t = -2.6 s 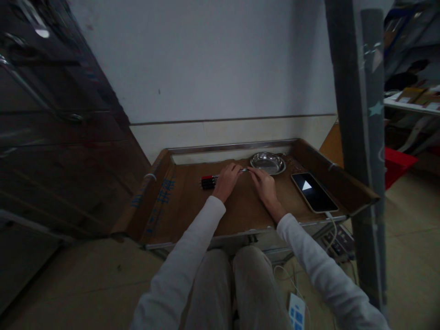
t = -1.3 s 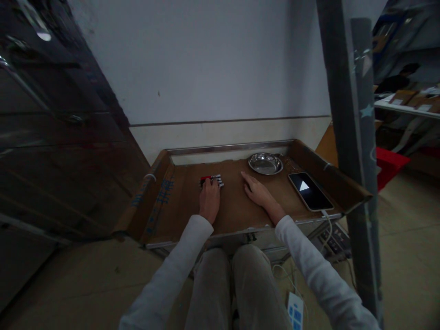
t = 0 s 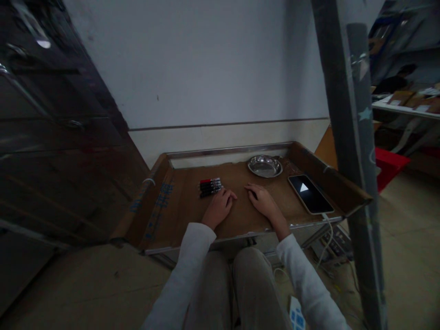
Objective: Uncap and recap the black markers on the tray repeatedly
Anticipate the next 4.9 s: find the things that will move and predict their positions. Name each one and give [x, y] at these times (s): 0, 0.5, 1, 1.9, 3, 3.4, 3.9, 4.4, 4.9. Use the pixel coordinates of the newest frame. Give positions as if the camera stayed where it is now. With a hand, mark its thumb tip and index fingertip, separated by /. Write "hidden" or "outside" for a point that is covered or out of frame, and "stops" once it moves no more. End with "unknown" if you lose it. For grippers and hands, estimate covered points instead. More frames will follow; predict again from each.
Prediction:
black marker: [210, 194] [213, 193] [227, 184] [232, 174] stops
black marker: [211, 191] [211, 191] hidden hidden hidden hidden hidden [214, 192] [232, 175]
left hand: [231, 199]/[236, 199] [209, 197]/[205, 192] [229, 186]/[227, 184] [229, 173]/[228, 171] [233, 179]/[233, 173] [231, 178]/[230, 174] [219, 178]/[219, 178] [212, 195]/[212, 193] [231, 174]/[228, 166]
right hand: [251, 193]/[244, 187] [248, 191]/[245, 189] [232, 177]/[229, 180] [238, 177]/[236, 175] [241, 179]/[237, 181] [241, 178]/[237, 180] [241, 181]/[236, 182] [237, 180]/[233, 179] [236, 176]/[232, 177]

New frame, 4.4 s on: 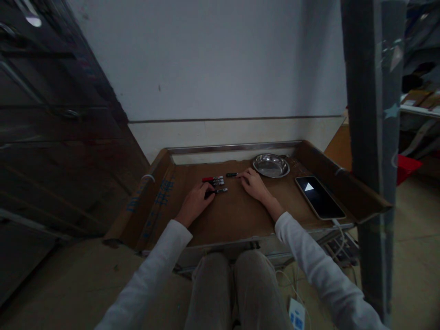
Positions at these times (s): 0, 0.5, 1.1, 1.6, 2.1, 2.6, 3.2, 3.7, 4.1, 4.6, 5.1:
black marker: [217, 192] [237, 174] [235, 173] [237, 178] [239, 182] [239, 181] [236, 178] stops
black marker: [216, 185] [216, 185] [216, 185] [216, 185] [216, 185] [216, 185] [216, 186] [216, 186] [231, 187] [237, 183] [233, 179]
left hand: [214, 194]/[214, 192] [236, 172]/[233, 164] [228, 171]/[226, 168] [235, 182]/[235, 179] [234, 187]/[239, 184] [235, 183]/[235, 182] [221, 181]/[222, 179] [220, 187]/[219, 185] [236, 189]/[236, 184] [234, 184]/[230, 174] [229, 180]/[229, 176]
right hand: [241, 179]/[237, 177] [240, 174]/[236, 175] [246, 169]/[246, 166] [241, 182]/[237, 177] [244, 188]/[240, 182] [246, 182]/[245, 181] [245, 184]/[241, 183] [243, 185]/[236, 180] [239, 180]/[236, 182] [244, 180]/[239, 180] [247, 179]/[245, 176]

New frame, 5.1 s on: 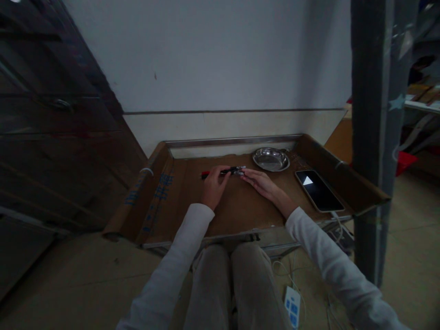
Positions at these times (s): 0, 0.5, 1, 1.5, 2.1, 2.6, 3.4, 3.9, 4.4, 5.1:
black marker: [233, 171] [240, 175] [242, 177] [241, 177] stops
black marker: [205, 177] [205, 177] [205, 177] [205, 177] [205, 177] [205, 177] [216, 175] [231, 171] [238, 178] [234, 172]
left hand: [229, 174]/[229, 169] [236, 182]/[237, 180] [244, 181]/[245, 177] [241, 179]/[240, 179] [236, 182]/[237, 181] [233, 178]/[233, 177] [214, 177]/[214, 175] [229, 176]/[230, 174] [239, 181]/[233, 168] [234, 176]/[230, 171]
right hand: [246, 173]/[245, 170] [254, 166]/[250, 164] [247, 180]/[240, 168] [245, 177]/[240, 165] [249, 183]/[244, 172] [247, 178]/[247, 177] [246, 182]/[239, 180] [248, 172]/[242, 170] [244, 177]/[239, 178] [249, 174]/[249, 169]

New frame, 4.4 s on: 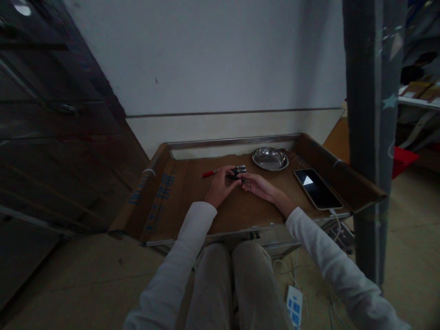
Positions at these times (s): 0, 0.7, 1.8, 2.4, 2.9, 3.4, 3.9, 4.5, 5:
red marker: [211, 172] [211, 172] [211, 172] [211, 172] [211, 172] [211, 172] [214, 171] [227, 168] [239, 177]
left hand: [238, 181]/[233, 168] [234, 175]/[230, 171] [232, 180]/[236, 180] [233, 185]/[235, 184] [231, 182]/[232, 179] [233, 181]/[234, 179] [219, 176]/[220, 169] [221, 172]/[222, 170] [236, 179]/[231, 164]
right hand: [244, 176]/[239, 177] [249, 173]/[248, 169] [243, 186]/[238, 186] [245, 182]/[241, 183] [246, 181]/[243, 181] [250, 180]/[244, 181] [245, 186]/[238, 184] [245, 176]/[240, 172] [246, 176]/[241, 177]

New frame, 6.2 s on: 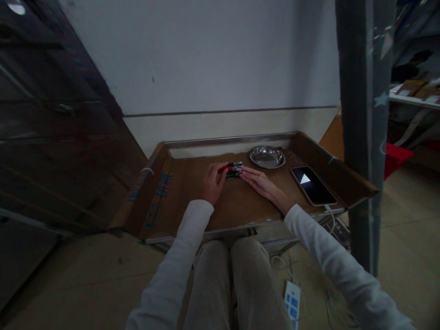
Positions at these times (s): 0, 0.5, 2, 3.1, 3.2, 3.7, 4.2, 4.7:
red marker: [231, 169] [232, 169] [237, 180] stops
left hand: [226, 172]/[227, 165] [227, 172]/[227, 167] [232, 185]/[230, 183] [214, 177]/[216, 175] [214, 178]/[216, 176] [216, 178]/[217, 176] [220, 177]/[222, 175] [234, 185]/[234, 183]
right hand: [244, 175]/[242, 168] [245, 172]/[243, 169] [243, 182]/[239, 183] [253, 177]/[252, 174] [253, 178]/[251, 174] [252, 178]/[250, 174] [252, 175]/[248, 173] [245, 183]/[243, 182]

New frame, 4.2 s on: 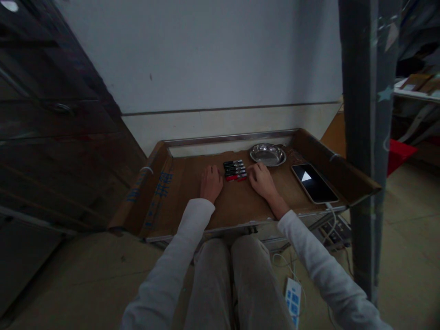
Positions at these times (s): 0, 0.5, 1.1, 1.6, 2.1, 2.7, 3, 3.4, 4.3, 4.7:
red marker: [236, 178] [238, 178] [238, 177] [238, 175] [238, 173] [236, 174] [235, 173] [220, 166] [207, 171] [207, 171]
left hand: [220, 175]/[222, 174] [234, 183]/[234, 182] [234, 180]/[234, 179] [236, 179]/[236, 178] [237, 179]/[237, 174] [236, 178]/[235, 176] [237, 178]/[236, 175] [222, 167]/[222, 165] [213, 172]/[215, 170] [228, 177]/[231, 176]
right hand: [252, 174]/[249, 171] [245, 181]/[244, 180] [246, 181]/[244, 178] [243, 179]/[240, 177] [244, 177]/[243, 175] [249, 173]/[247, 172] [246, 176]/[242, 169] [247, 179]/[240, 162] [250, 177]/[246, 173] [246, 179]/[246, 176]

